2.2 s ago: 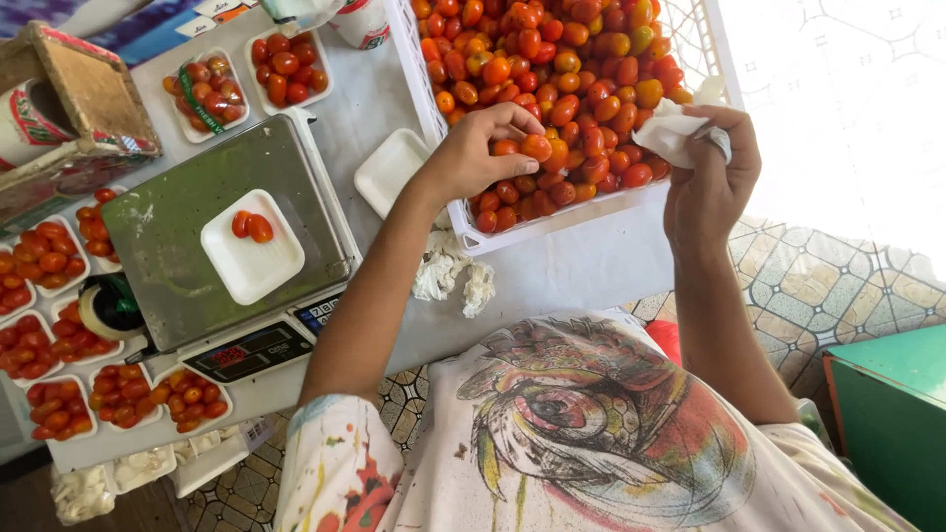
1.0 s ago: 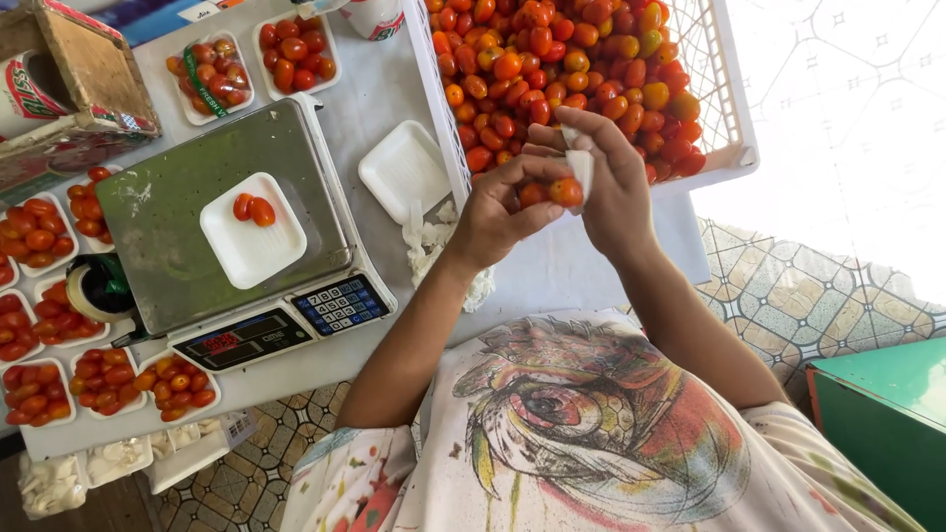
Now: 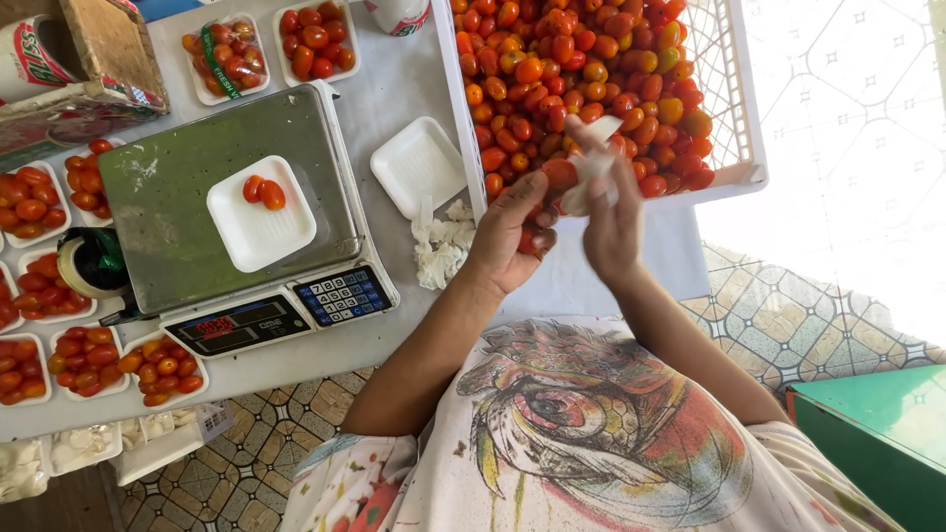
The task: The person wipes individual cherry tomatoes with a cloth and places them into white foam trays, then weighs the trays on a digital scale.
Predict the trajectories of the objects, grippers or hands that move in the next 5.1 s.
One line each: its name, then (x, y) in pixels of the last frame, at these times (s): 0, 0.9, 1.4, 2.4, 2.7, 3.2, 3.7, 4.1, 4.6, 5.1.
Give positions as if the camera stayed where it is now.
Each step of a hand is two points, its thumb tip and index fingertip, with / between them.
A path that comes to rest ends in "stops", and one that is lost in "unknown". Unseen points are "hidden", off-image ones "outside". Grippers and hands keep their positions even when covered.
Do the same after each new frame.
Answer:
white wiping cloth: (591, 163) (538, 228) (536, 229) (681, 176) (750, 180) (696, 167) (810, 177) (806, 191) (729, 199) (665, 205)
handful of cherry tomatoes: (551, 183) (519, 248) (242, 198) (272, 220) stops
round red cherry tomato: hidden hidden hidden hidden (558, 51) (581, 114) hidden hidden hidden hidden
orange cherry tomato: hidden hidden hidden hidden hidden hidden hidden (641, 111) (660, 139) (686, 177)
left hand: (540, 177)/(552, 178) (528, 252)/(525, 231) (255, 192)/(242, 195) (529, 69)/(530, 69) (566, 60)/(559, 42) (567, 120)/(597, 82) (513, 134)/(527, 106) (641, 119)/(650, 100) (671, 185)/(679, 165) (682, 188)/(689, 162)
right hand: (576, 160)/(583, 129) (529, 180)/(520, 237) (537, 183)/(512, 239) (692, 150)/(678, 169) (720, 160)/(722, 172) (696, 128)/(688, 130) (824, 140)/(821, 139) (821, 157)/(813, 157) (686, 146)/(679, 120) (678, 146)/(642, 139)

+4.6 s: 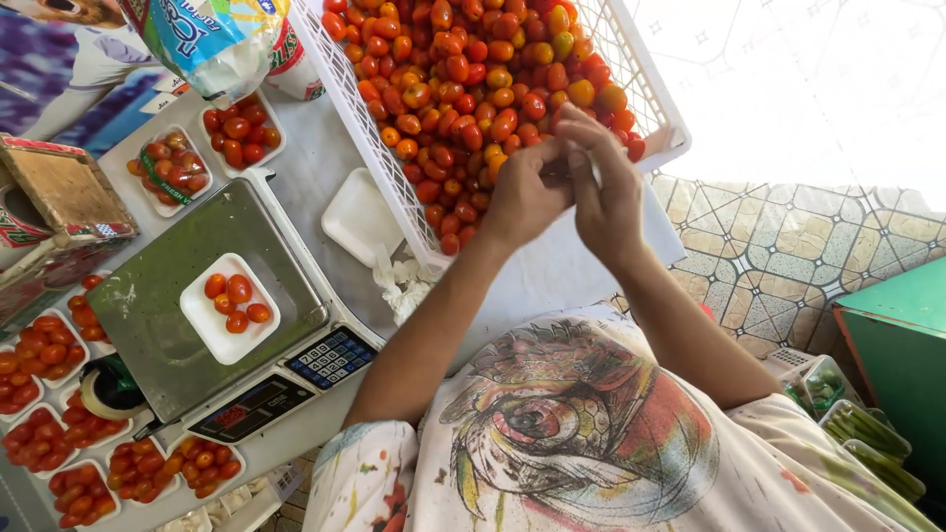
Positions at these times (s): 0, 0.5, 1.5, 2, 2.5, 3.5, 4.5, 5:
white wiping cloth: (646, 177) (590, 198) (654, 160) (703, 136) (595, 121) (599, 147) (621, 183) (590, 196)
orange cherry tomato: (568, 133) (592, 171) hidden hidden hidden (529, 183) (522, 245) (510, 235)
yellow-orange cherry tomato: hidden hidden (585, 87) (589, 90) (587, 106) (580, 154) (591, 223) (555, 193)
left hand: (592, 175)/(593, 152) (593, 182)/(589, 156) (582, 120)/(585, 108) (596, 107)/(582, 81) (581, 145)/(584, 128) (578, 172)/(577, 128) (591, 248)/(597, 238) (554, 214)/(549, 169)
right hand: (575, 146)/(558, 124) (578, 141)/(552, 137) (671, 131)/(627, 139) (678, 154)/(715, 87) (585, 111)/(572, 103) (597, 120)/(571, 113) (616, 178)/(581, 149) (595, 177)/(564, 148)

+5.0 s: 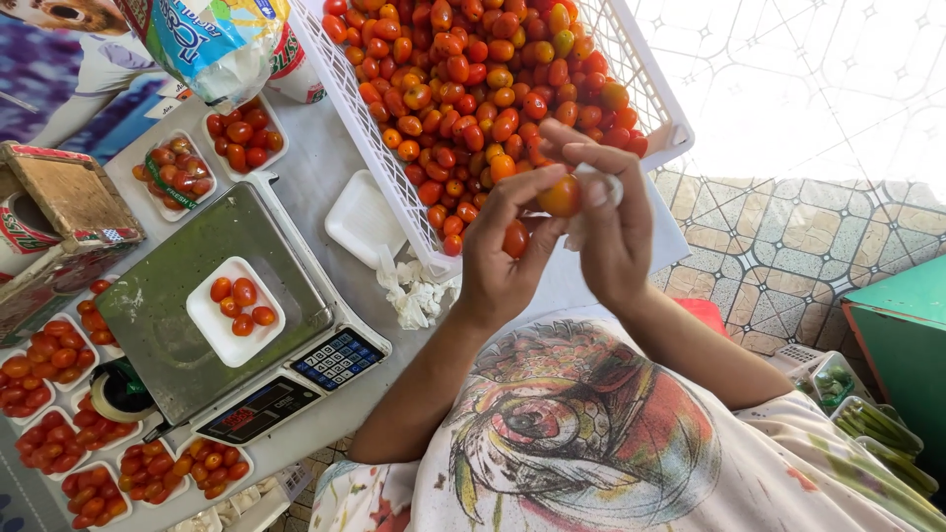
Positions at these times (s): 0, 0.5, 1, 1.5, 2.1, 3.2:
white wiping cloth: (594, 198) (575, 194) (760, 133) (731, 122) (595, 133) (601, 142)
orange cherry tomato: (514, 238) (500, 222) hidden hidden hidden hidden
yellow-orange cherry tomato: (559, 195) (547, 207) (564, 175) (579, 146) (560, 170) (553, 194)
oval red cherry tomato: hidden hidden (623, 145) (622, 138) hidden (603, 187)
left hand: (558, 216)/(552, 171) (545, 223)/(543, 188) (637, 147)/(607, 140) (614, 150)/(628, 129) (593, 164)/(580, 145) (608, 208)/(596, 169)
right hand: (599, 179)/(568, 150) (581, 144)/(553, 157) (799, 93)/(768, 89) (718, 109)/(731, 75) (571, 119)/(560, 111) (610, 115)/(591, 156)

